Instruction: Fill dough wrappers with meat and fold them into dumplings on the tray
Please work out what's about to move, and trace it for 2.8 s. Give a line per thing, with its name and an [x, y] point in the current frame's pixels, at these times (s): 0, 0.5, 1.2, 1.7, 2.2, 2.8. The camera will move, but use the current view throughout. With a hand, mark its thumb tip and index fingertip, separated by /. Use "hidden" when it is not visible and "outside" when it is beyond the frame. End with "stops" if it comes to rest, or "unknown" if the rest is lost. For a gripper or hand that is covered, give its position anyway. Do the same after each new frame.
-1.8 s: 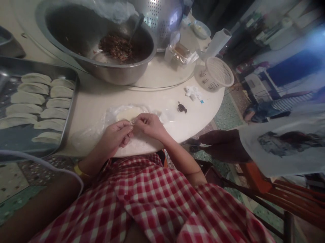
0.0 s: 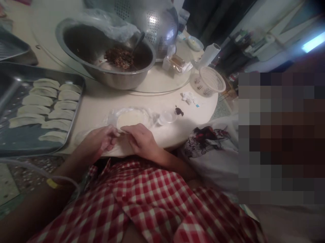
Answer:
round dough wrapper: [122, 134] [127, 128] [132, 110] [122, 119] [132, 108] [128, 101]
left hand: [117, 128]/[114, 133] [110, 100]/[128, 102] [111, 114]/[131, 111] [90, 99]/[127, 96] [103, 83]/[137, 84] [101, 75]/[135, 80]
right hand: [127, 137]/[116, 132] [117, 125]/[112, 114] [130, 105]/[123, 99] [156, 138]/[147, 136] [188, 106]/[183, 103] [144, 114]/[138, 107]

